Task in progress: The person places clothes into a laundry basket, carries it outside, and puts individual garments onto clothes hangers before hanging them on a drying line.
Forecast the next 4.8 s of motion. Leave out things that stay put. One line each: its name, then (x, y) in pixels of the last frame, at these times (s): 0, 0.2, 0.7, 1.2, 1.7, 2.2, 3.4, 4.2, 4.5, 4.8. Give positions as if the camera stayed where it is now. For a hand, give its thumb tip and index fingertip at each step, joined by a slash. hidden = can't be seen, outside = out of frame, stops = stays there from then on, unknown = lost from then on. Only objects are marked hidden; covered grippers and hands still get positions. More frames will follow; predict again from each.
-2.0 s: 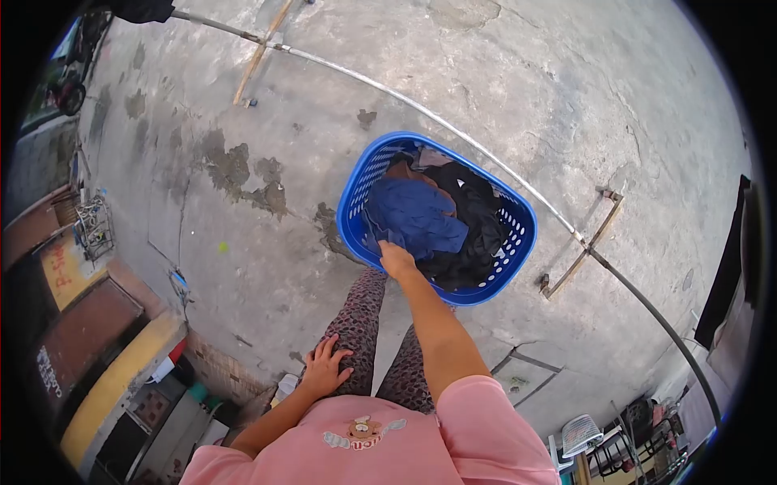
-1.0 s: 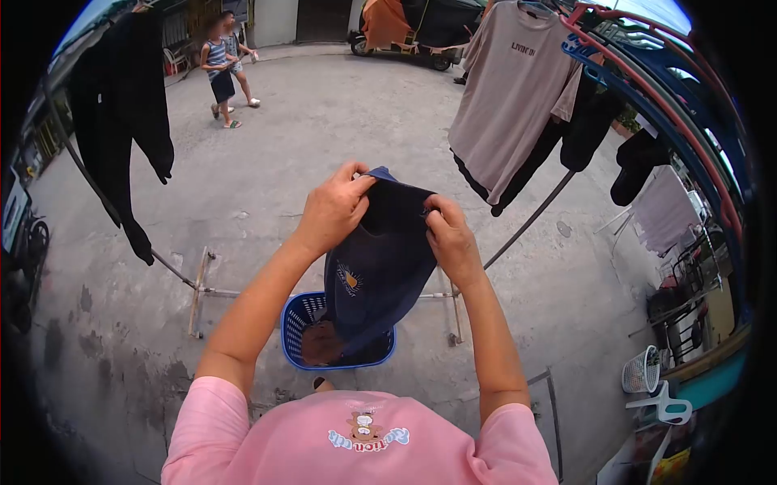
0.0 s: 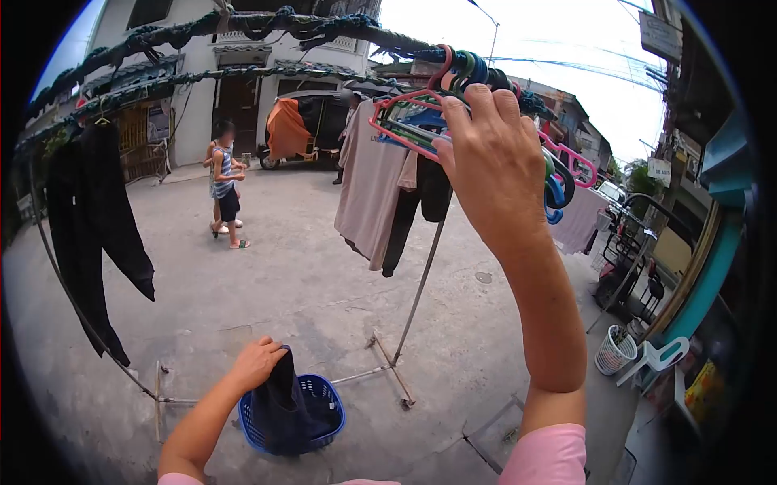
navy blue T-shirt with sun logo: (282, 406) (265, 409) (244, 400) (257, 401) (270, 409) (256, 413) (263, 403) (311, 388) (316, 378) (296, 376)
pink plastic hanger: (419, 119) (432, 125) (424, 111) (301, 374) (296, 373) (319, 370) (284, 360) (285, 352) (292, 340) (276, 327)
left hand: (272, 363)/(285, 352) (248, 371)/(261, 358) (218, 373)/(232, 346) (240, 362)/(252, 342) (269, 374)/(286, 354) (265, 366)/(251, 357) (240, 358)/(231, 349) (255, 356)/(247, 351) (264, 333)/(258, 326) (247, 314)/(241, 308)
right hand: (456, 142)/(458, 105) (474, 133)/(468, 115) (484, 133)/(479, 116) (357, 394)/(344, 380) (339, 391)/(330, 376) (348, 372)/(348, 361) (343, 414)/(351, 406) (357, 393)/(357, 367) (386, 341)/(373, 337) (364, 329)/(359, 336)

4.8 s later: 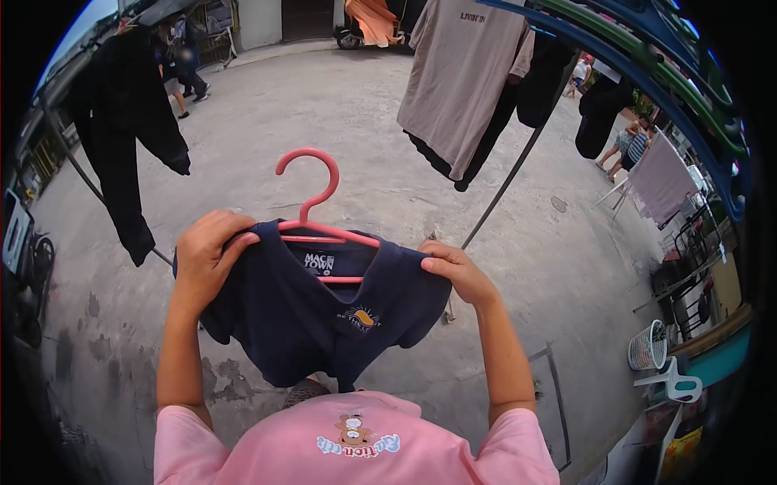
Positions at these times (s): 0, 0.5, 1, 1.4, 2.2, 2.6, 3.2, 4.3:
navy blue T-shirt with sun logo: (318, 315) (300, 259) (317, 222) (400, 128) (449, 49) (440, 77) stops
pink plastic hanger: (310, 236) (275, 181) (290, 118) (416, 2) outside hidden hidden hidden
brown polo shirt: (322, 323) (322, 323) (322, 323) (322, 323) (322, 323) (322, 323) (307, 317) (316, 230)
left hand: (255, 235)/(248, 225) (220, 177)/(215, 170) (228, 122)/(225, 122) (213, 211)/(214, 208) (271, 330)/(272, 331) (271, 330)/(272, 330) (321, 398)/(312, 392) (297, 317)/(287, 298)
right hand: (422, 263)/(414, 268) (364, 209)/(365, 195) (359, 136)/(366, 132) (472, 15)/(481, 20) outside (361, 160)/(357, 156) (328, 317)/(322, 308) (376, 182)/(367, 165)

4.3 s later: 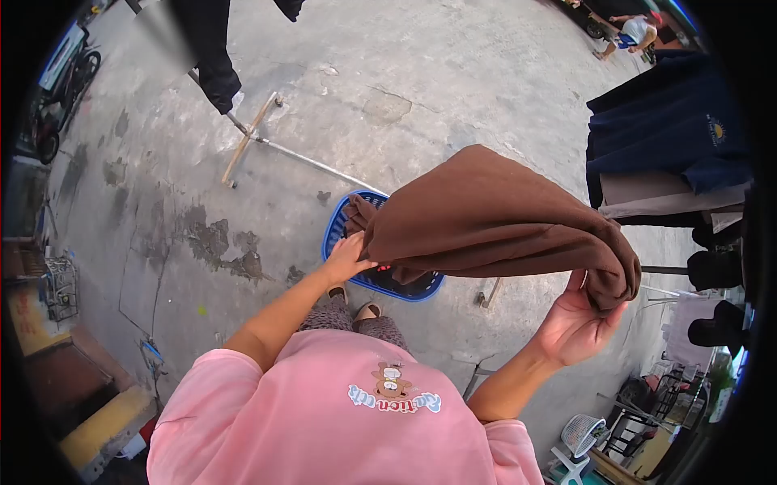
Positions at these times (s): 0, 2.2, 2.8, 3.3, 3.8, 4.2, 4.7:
brown polo shirt: (486, 224) hidden (351, 297) (353, 275) (381, 286) (440, 319) (456, 331)
black plastic hanger: hidden hidden (616, 478) (462, 379) (477, 385) (523, 407) (495, 394)
left hand: (371, 264)/(369, 234) (366, 365)/(365, 356) (367, 277)/(365, 278) (378, 236)/(370, 230) (453, 244)/(439, 234) (571, 259)/(558, 241) (574, 320)/(566, 305)

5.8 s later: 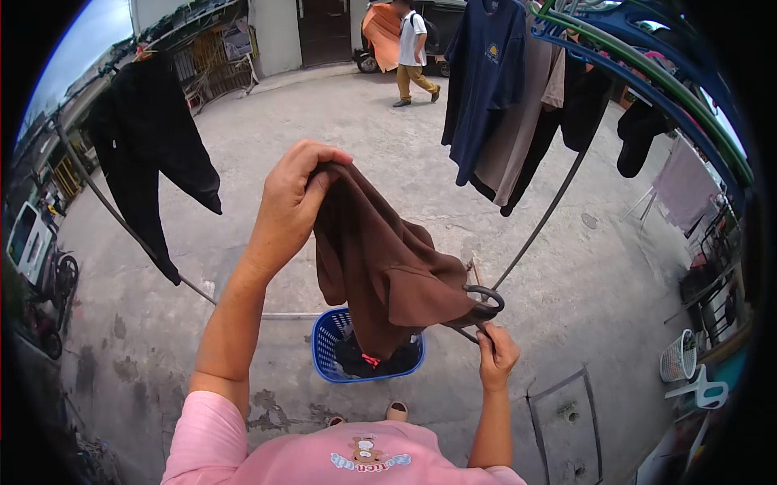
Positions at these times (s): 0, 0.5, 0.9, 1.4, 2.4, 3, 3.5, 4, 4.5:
brown polo shirt: (382, 267) (346, 292) (339, 302) (366, 287) (345, 314) (340, 310) (331, 318) (348, 313) (364, 314)
black plastic hanger: (467, 309) (422, 295) (409, 277) (434, 201) (314, 257) (322, 242) (346, 244) (375, 244) (345, 245)
left hand: (329, 172)/(338, 162) (332, 189)/(343, 183) (345, 264)/(337, 250) (367, 244)/(366, 208) (263, 308)/(263, 299) (274, 300)/(274, 291) (282, 295)/(281, 284) (302, 293)/(302, 283) (290, 267)/(288, 260)
right hand: (479, 333)/(484, 324) (436, 321)/(440, 314) (432, 302)/(436, 293) (442, 272)/(443, 260) (437, 266)/(422, 265) (411, 303)/(410, 281) (411, 300)/(408, 290) (406, 299)/(400, 286) (402, 273)/(401, 257)

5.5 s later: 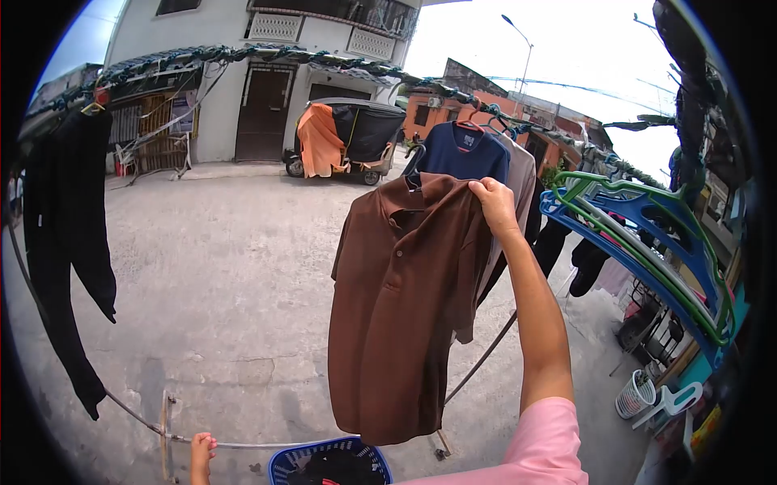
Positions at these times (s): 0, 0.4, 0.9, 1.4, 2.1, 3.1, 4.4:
brown polo shirt: (401, 303) (432, 199) (416, 245) (437, 264) stops
black plastic hanger: (415, 172) (456, 90) hidden hidden hidden hidden hidden
black shirt with pale stripe: hidden hidden (335, 471) (340, 467) (333, 467) (392, 484) outside
green plastic hanger: (637, 230) (637, 230) hidden hidden hidden hidden (627, 172)
left hand: (208, 438)/(208, 435) (240, 475)/(239, 473) outside outside (288, 445)/(266, 411) (382, 459)/(385, 456) (274, 454)/(297, 435)
right hand: (472, 181)/(477, 189) (483, 107)/(490, 114) (451, 146)/(462, 132) (362, 468)/(359, 462) (359, 464)/(361, 464) (418, 452)/(417, 449) (709, 211)/(703, 203)

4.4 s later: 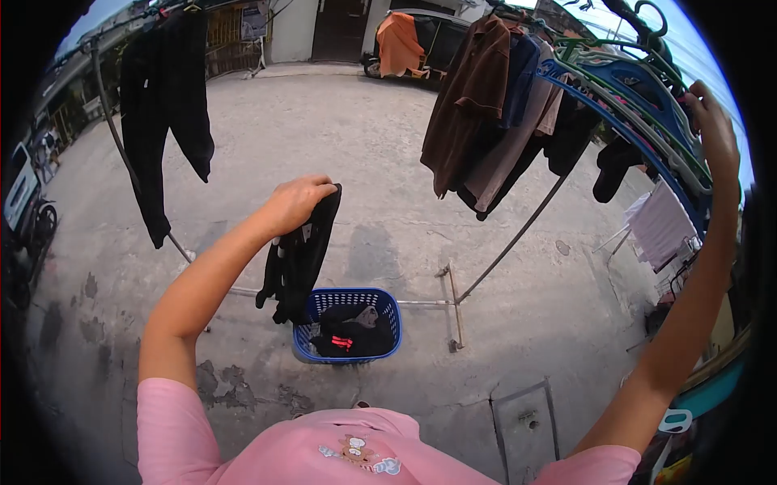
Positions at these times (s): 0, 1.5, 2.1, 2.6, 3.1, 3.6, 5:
black shirt with pale stripe: (297, 261) (316, 271) (302, 285) (338, 277) (366, 278) (377, 272) (442, 65)
green plastic hanger: (637, 79) (429, 200) (362, 198) (347, 204) (363, 213) (371, 196) outside
left hand: (309, 200)/(330, 190) (325, 187)/(326, 175) (259, 220)/(263, 205) (281, 214)/(286, 201) (315, 203)/(323, 193) (316, 190)/(313, 180) (250, 341)/(248, 339)
right hand: (686, 93)/(687, 94) (359, 289)/(368, 266) (434, 244)/(442, 246) (442, 236)/(460, 209) (442, 242)/(444, 234) (461, 236)/(458, 209) (496, 7)/(503, 4)

